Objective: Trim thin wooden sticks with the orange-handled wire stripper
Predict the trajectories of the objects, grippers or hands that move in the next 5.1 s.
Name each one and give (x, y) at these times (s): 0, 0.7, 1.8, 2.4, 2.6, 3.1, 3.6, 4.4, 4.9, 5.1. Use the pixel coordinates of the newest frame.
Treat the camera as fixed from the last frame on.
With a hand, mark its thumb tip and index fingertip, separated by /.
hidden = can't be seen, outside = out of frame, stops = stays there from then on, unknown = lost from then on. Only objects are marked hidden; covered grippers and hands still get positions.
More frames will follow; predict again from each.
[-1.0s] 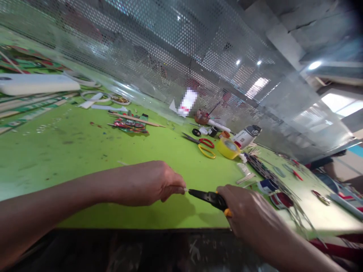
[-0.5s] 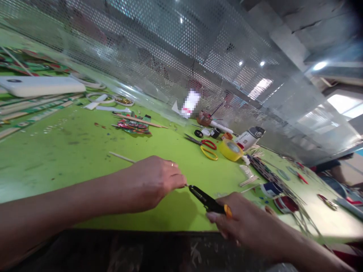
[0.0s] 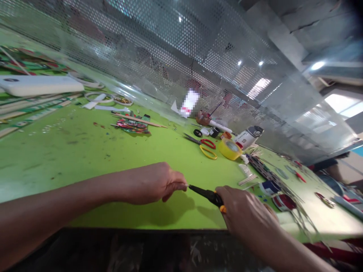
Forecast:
orange-handled wire stripper: (217, 200) (210, 199) (207, 191) (214, 186) (213, 185) (212, 193) (203, 165) (193, 156) (198, 161) (198, 161)
thin wooden stick: (185, 186) (132, 163) (131, 162) (185, 174) (186, 174) (184, 176) (162, 144) (135, 164) (159, 157) (161, 157)
left hand: (187, 185)/(173, 200) (171, 181)/(178, 180) (171, 175)/(174, 178) (191, 175)/(187, 186) (192, 176)/(189, 187) (190, 177)/(188, 188) (175, 148)/(180, 150) (150, 119)/(150, 126) (155, 121)/(164, 125) (160, 126)/(168, 126)
right hand: (229, 207)/(219, 206) (202, 204)/(213, 223) (201, 194)/(209, 208) (225, 195)/(210, 180) (225, 193)/(210, 179) (217, 199)/(209, 197) (199, 168)/(202, 167) (183, 150)/(183, 151) (152, 159)/(154, 174) (155, 160)/(162, 173)

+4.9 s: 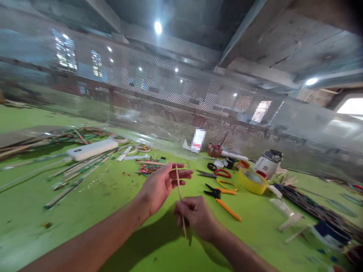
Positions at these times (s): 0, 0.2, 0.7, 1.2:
thin wooden stick: (181, 199) (183, 198) (184, 193) (185, 190)
left hand: (175, 164)/(182, 166) (179, 168)/(186, 166) (181, 176)/(184, 179) (180, 172)/(181, 182)
right hand: (175, 202)/(177, 219) (177, 203)/(186, 218) (184, 199)/(191, 211) (187, 197)/(186, 205)

